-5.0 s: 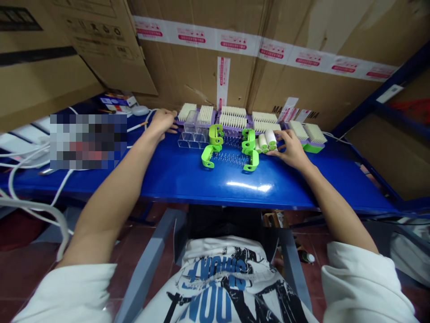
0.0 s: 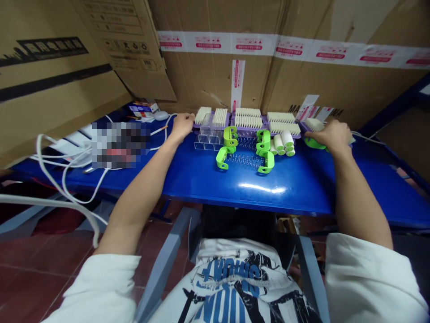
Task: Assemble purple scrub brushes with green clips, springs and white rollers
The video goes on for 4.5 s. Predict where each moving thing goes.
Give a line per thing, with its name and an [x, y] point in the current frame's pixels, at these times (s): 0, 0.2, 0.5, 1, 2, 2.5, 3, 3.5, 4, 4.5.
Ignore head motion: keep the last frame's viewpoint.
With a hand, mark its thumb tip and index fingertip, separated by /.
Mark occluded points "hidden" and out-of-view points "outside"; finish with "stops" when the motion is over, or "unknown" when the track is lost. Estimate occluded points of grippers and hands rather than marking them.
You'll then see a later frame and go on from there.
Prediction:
purple scrub brush: [314, 127] [320, 120] [308, 91] [263, 118] [317, 92] [315, 93] [321, 89] [319, 90] [314, 92] [307, 95]
clear plastic cover: [207, 125] [207, 125] [207, 125] [207, 125] [207, 125] [207, 125] [192, 168] [196, 158] [206, 154] [211, 152]
clear plastic cover: hidden [304, 117] [280, 79] [230, 114] [205, 124] stops
green clip with spring: [313, 142] [324, 137] [314, 119] [317, 119] [321, 118] [320, 119] [323, 116] [320, 118] [316, 119] [313, 121]
white roller with green cap: hidden hidden [281, 78] [229, 114] [293, 77] [292, 79] [298, 73] [295, 75] [291, 77] [282, 82]
left hand: [193, 114]/[197, 121] [184, 110]/[189, 111] [225, 109]/[218, 86] [248, 129]/[241, 95] [216, 140]/[216, 118] [210, 138]/[208, 87] [197, 175]/[206, 162] [200, 154]/[200, 150] [205, 153]/[207, 150] [205, 141]/[209, 130]
right hand: [305, 135]/[326, 129] [314, 125]/[338, 115] [307, 111]/[321, 80] [251, 142]/[263, 101] [315, 105]/[330, 82] [316, 101]/[328, 83] [320, 103]/[340, 84] [317, 104]/[336, 86] [313, 107]/[331, 89] [307, 110]/[321, 85]

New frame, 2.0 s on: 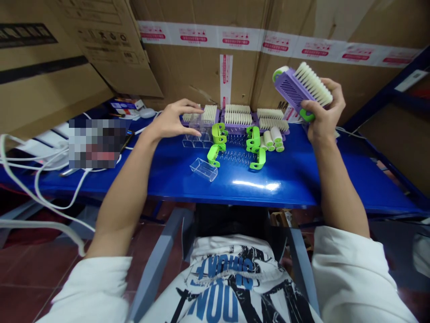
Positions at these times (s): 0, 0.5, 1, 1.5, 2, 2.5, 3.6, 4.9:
purple scrub brush: [302, 89] [301, 89] [306, 85] [304, 87] [300, 89] [293, 91] [243, 110] [235, 106]
clear plastic cover: [204, 170] [204, 170] [186, 167] [188, 157] [196, 152] [200, 150] stops
green clip with spring: [307, 114] [306, 115] [311, 112] [308, 114] [305, 115] [302, 117] [262, 127] [275, 117]
white roller with green cap: [279, 74] [278, 75] [284, 69] [281, 71] [277, 73] [269, 78] [210, 112] [202, 105]
left hand: [204, 137]/[204, 115] [197, 135]/[193, 82] [186, 173]/[195, 161] [189, 152]/[189, 148] [195, 152]/[196, 148] [194, 139]/[198, 128] [235, 115]/[226, 94] [216, 113]/[210, 87]
right hand: [301, 102]/[314, 79] [302, 97]/[312, 80] [305, 99]/[324, 80] [302, 100]/[320, 83] [299, 103]/[316, 85] [293, 106]/[306, 81] [247, 132]/[253, 100] [261, 126]/[263, 100]

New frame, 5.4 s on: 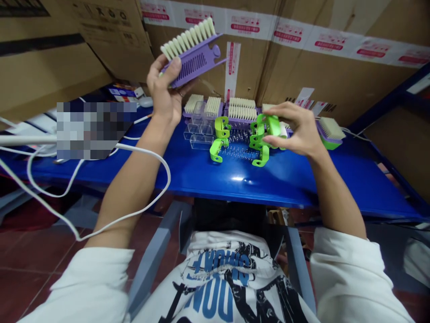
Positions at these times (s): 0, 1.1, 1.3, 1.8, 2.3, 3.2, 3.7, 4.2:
purple scrub brush: [192, 54] [240, 96] [251, 110] [266, 89] [258, 92] [259, 88] [262, 89] [288, 90]
green clip with spring: [271, 126] [260, 143] stops
white roller with green cap: hidden [204, 97] [219, 110] [229, 107] [237, 117] [240, 119] [243, 123] [247, 113]
left hand: [168, 69]/[170, 52] [218, 106]/[216, 79] [237, 125]/[234, 90] [250, 129]/[242, 70] [249, 127]/[247, 98] [250, 127]/[253, 110] [250, 129]/[250, 117] [252, 130]/[255, 113]
right hand: [260, 142]/[261, 118] [256, 131]/[282, 74] [247, 136]/[262, 88] [247, 125]/[258, 82] [242, 132]/[249, 98] [247, 128]/[246, 118] [248, 128]/[253, 109] [285, 96]/[269, 90]

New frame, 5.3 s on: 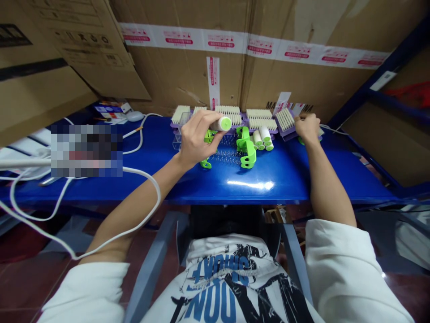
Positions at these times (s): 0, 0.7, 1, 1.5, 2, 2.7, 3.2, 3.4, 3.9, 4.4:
white roller with green cap: [221, 124] [173, 87] [185, 96] [194, 104] [196, 106] [198, 109] stops
white roller with green cap: [265, 135] [265, 135] [265, 135] [265, 135] [265, 135] [265, 135] [296, 143] [297, 136] [269, 136] [265, 137]
left hand: [225, 133]/[222, 117] [185, 95]/[170, 83] [196, 104]/[180, 93] [202, 112]/[192, 101] [206, 110]/[195, 105] [206, 112]/[197, 107] [208, 113]/[198, 107] stops
right hand: [291, 116]/[289, 118] [283, 119]/[285, 116] [283, 120]/[286, 116] [283, 120]/[287, 115] [284, 118]/[287, 115] [287, 115]/[286, 113] [292, 147]/[293, 144] [299, 139]/[293, 131] [267, 140]/[263, 131] [277, 143]/[276, 138]

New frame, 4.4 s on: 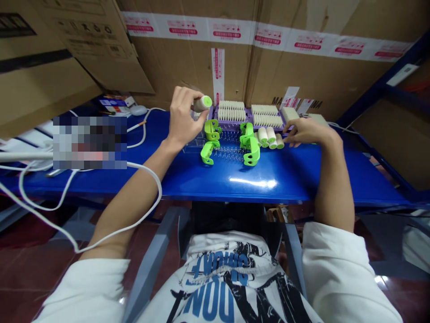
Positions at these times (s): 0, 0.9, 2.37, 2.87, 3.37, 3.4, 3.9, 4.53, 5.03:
white roller with green cap: [203, 103] [205, 106] [207, 108] [221, 113] [222, 116] [222, 115] [222, 116] stops
white roller with green cap: [271, 135] [271, 135] [271, 135] [271, 135] [304, 141] [306, 141] [273, 133] [270, 138] [270, 138]
left hand: [214, 108]/[202, 102] [215, 110]/[205, 104] [219, 115]/[207, 106] [227, 119]/[220, 106] [230, 121]/[221, 109] [230, 121]/[220, 109] [228, 122]/[221, 110] [229, 121]/[222, 111] [231, 124]/[222, 112]
right hand: [282, 141]/[281, 135] [283, 148]/[275, 140] [305, 130]/[299, 119] [262, 110]/[258, 104] unknown

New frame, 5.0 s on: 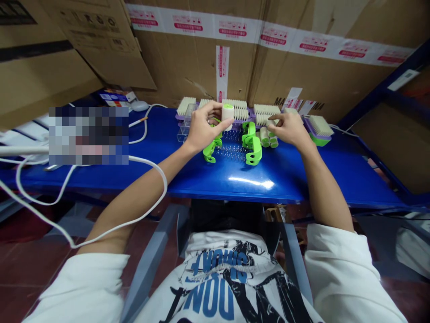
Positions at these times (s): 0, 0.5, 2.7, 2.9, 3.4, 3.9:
purple scrub brush with green clip: [319, 129] [319, 129] [321, 130] [353, 90] [223, 95] [245, 96]
white roller with green cap: [228, 117] [226, 114] [268, 132] stops
left hand: [234, 123]/[225, 111] [229, 118]/[224, 107] [189, 81]/[185, 86] [214, 102]/[204, 80] [212, 110]/[216, 90] [222, 112]/[219, 103]
right hand: [269, 127]/[266, 123] [278, 107]/[274, 112] [316, 138]/[342, 120] [337, 92]/[372, 80] [234, 123]/[248, 61] [241, 133]/[255, 59]

